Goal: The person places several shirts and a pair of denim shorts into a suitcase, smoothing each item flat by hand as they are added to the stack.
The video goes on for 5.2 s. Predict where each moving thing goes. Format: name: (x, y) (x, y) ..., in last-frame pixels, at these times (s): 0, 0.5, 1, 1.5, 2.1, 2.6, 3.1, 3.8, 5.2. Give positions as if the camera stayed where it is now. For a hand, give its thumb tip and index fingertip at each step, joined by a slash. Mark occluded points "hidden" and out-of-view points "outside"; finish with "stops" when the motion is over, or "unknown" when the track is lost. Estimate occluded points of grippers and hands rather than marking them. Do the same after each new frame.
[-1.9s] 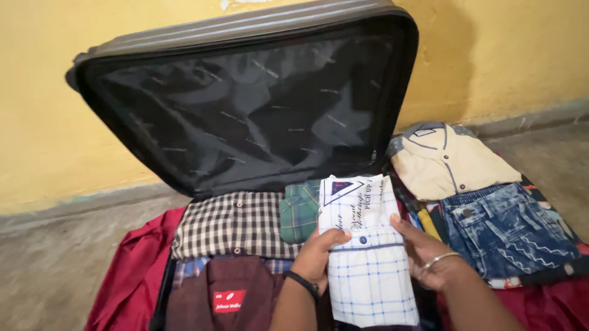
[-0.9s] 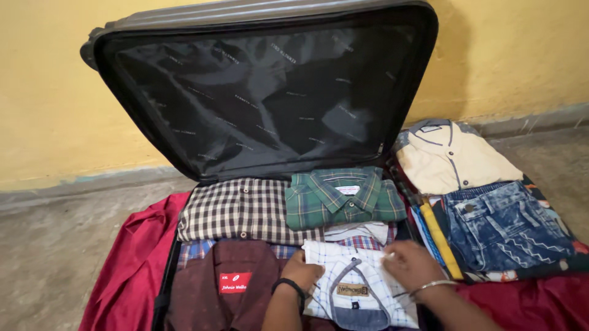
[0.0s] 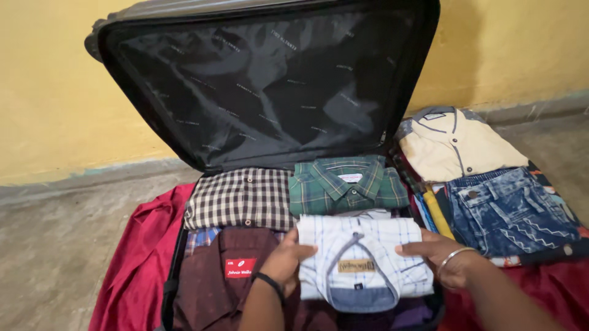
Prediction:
white shirt with blue checks: (364, 262) (379, 283) (378, 286) (373, 289) (370, 289) (369, 288) (350, 280) (350, 280) hidden
blue denim shorts: (509, 211) (509, 211) (509, 211) (509, 211) (509, 211) (509, 211) (509, 211) (508, 199) (338, 108)
left hand: (313, 250)/(316, 228) (327, 279)/(320, 257) (352, 293)/(340, 245) (359, 316)/(338, 259) (355, 309)/(329, 248) (345, 282)/(327, 247) (429, 257)/(417, 214) (483, 238)/(461, 213) (377, 35)/(376, 48)
right hand: (398, 248)/(389, 239) (410, 275)/(419, 258) (393, 280)/(395, 261) (397, 300)/(399, 272) (383, 286)/(390, 251) (379, 278)/(384, 259) (438, 222)/(443, 218) (496, 227)/(506, 222) (365, 101)/(377, 60)

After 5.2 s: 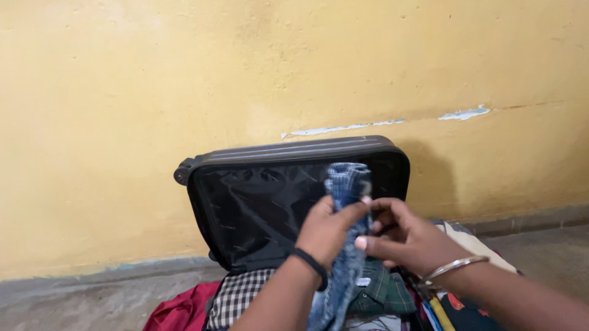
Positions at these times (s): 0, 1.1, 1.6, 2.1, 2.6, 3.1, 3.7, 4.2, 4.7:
blue denim shorts: (344, 244) (363, 258) (370, 269) (407, 273) (420, 263) (421, 258) (404, 251) (366, 266) (348, 276)
left hand: (363, 202)/(364, 205) (278, 208)/(274, 210) (280, 269)/(280, 253) (338, 276)/(336, 266) (351, 265)/(359, 261) (401, 292)/(359, 242) (339, 240)/(343, 224) (317, 224)/(318, 212) (325, 221)/(312, 213)
right hand: (359, 240)/(366, 208) (431, 214)/(423, 209) (440, 214)/(429, 211) (418, 208)/(403, 205) (418, 185)/(423, 174) (413, 179)/(415, 169) (427, 180)/(419, 176) (408, 234)/(394, 225) (362, 294)/(355, 266)

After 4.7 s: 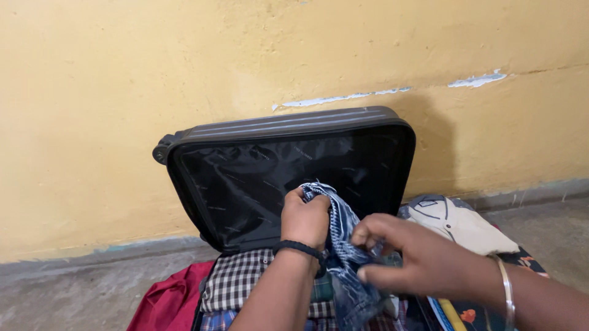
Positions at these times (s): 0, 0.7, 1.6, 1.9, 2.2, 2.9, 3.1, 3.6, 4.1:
blue denim shorts: (348, 253) (394, 239) (345, 231) (379, 254) (375, 242) (381, 260) (393, 249) (407, 248) (388, 245)
left hand: (324, 196)/(310, 187) (294, 170)/(290, 164) (299, 176)/(315, 185) (327, 203)/(316, 204) (332, 252)/(290, 182) (328, 230)/(315, 221) (332, 213)/(322, 229) (332, 189)/(343, 203) (329, 199)/(315, 183)
right hand: (364, 276)/(357, 245) (416, 194)/(395, 177) (399, 189)/(389, 199) (403, 192)/(393, 181) (398, 218)/(391, 182) (404, 212)/(413, 213) (411, 187)/(402, 192) (421, 173)/(409, 187) (410, 204)/(409, 197)

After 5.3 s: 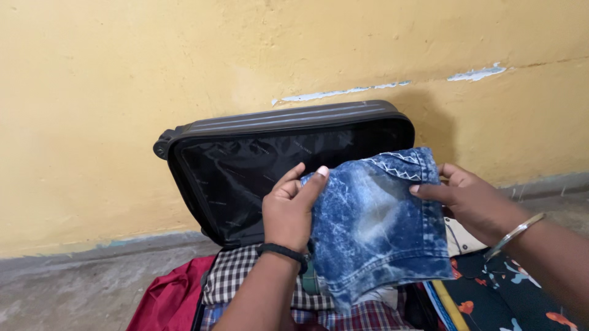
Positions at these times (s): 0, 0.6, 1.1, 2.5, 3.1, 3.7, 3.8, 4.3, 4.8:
blue denim shorts: (379, 223) (381, 212) (367, 211) (368, 310) (369, 312) (364, 302) stops
left hand: (323, 174)/(312, 206) (338, 187)/(320, 156) (323, 190)/(316, 153) (334, 312)/(321, 284) (335, 308)/(318, 278) (362, 303)/(346, 274) (362, 304)/(346, 276) (361, 308)/(345, 278) (361, 310)/(340, 282)
right hand: (413, 190)/(413, 181) (422, 161)/(422, 153) (428, 181)/(417, 175) (396, 301)/(394, 304) (402, 297)/(415, 291) (372, 299)/(373, 276) (369, 304)/(371, 275) (368, 311)/(368, 281) (370, 310)/(377, 278)

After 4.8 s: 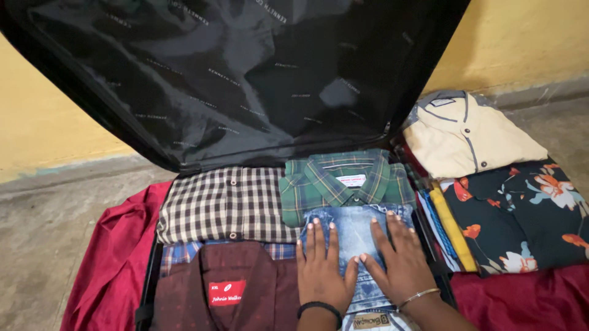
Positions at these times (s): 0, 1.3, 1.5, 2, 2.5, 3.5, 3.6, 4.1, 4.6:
blue denim shorts: (359, 256) (338, 239) stops
cream shirt with gray trim: (469, 136) (469, 136) (469, 136) (469, 136) (476, 118) (319, 238) (321, 241) (347, 244) (331, 242)
left hand: (354, 258)/(329, 226) (407, 228)/(407, 198) (434, 220)/(439, 187) (435, 207)/(434, 174) (409, 204)/(386, 168) (308, 239)/(318, 235) (304, 240)/(311, 241) (232, 238)/(246, 236) (216, 239)/(218, 232)
right hand: (365, 257)/(376, 220) (413, 212)/(413, 195) (440, 195)/(438, 181) (440, 186)/(431, 163) (497, 98)/(495, 93) (327, 264)/(334, 218) (325, 278)/(340, 214) (433, 224)/(423, 200) (417, 217)/(418, 201)

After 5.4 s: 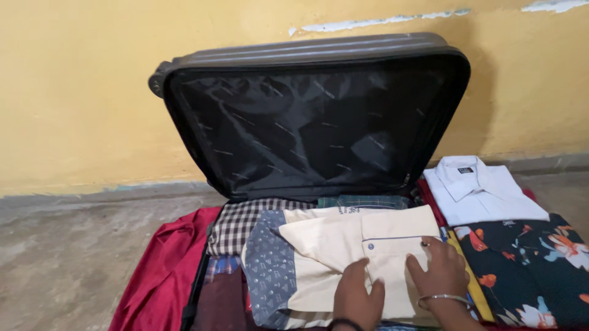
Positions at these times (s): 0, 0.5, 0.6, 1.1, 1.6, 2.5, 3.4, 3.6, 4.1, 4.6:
cream shirt with gray trim: (345, 265) (347, 268) (346, 269) (349, 266) (326, 263) (316, 264) (281, 264) (280, 264) (314, 238) (374, 283)
left hand: (379, 282)/(363, 261) (391, 250)/(378, 242) (391, 247)/(382, 237) (379, 265)/(366, 258) (327, 233)/(337, 252) (306, 250)/(297, 253) (260, 244)/(243, 246) (259, 245)/(246, 247) (284, 232)/(279, 240) (309, 247)/(330, 258)
right hand: (410, 261)/(427, 242) (422, 252)/(440, 249) (426, 250)/(431, 250) (408, 253)/(418, 250) (344, 253)/(360, 230) (333, 260)/(351, 253) (310, 250)/(314, 255) (292, 256)/(296, 262) (313, 244)/(322, 223) (387, 315)/(360, 291)

